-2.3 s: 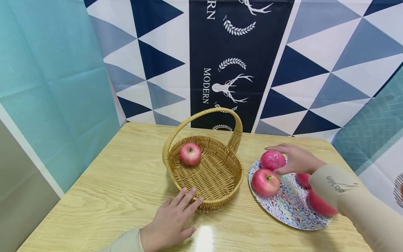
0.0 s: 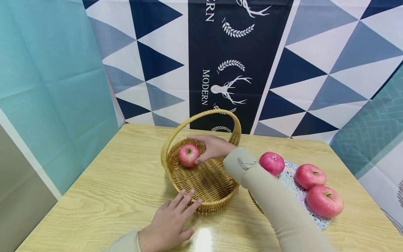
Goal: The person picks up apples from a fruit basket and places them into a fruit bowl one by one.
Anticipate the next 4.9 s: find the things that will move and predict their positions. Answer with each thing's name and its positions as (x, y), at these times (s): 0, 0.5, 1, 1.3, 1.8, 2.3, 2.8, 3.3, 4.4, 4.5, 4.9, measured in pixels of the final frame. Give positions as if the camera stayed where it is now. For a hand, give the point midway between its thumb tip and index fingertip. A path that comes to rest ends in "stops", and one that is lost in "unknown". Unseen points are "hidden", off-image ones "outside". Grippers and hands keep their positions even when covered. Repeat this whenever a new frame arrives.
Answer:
red apple: (188, 156) (187, 155) (186, 155) (186, 155) (187, 157) (187, 159) (185, 163) (190, 163) (196, 157) stops
right hand: (199, 150) (189, 149) (188, 151) (190, 152) (191, 157) (192, 160) (191, 164) (196, 162) (202, 159) stops

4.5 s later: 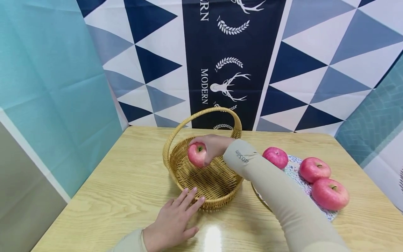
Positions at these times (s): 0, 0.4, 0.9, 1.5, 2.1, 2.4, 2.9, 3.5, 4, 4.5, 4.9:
red apple: (198, 154) (198, 153) (212, 152) (235, 155) (252, 158) (259, 160) (271, 161) (289, 165) (300, 166) (301, 168) (296, 171)
right hand: (204, 156) (204, 155) (218, 153) (239, 155) (255, 158) (262, 160) (274, 163) (292, 167) (304, 167) (306, 168) (301, 172)

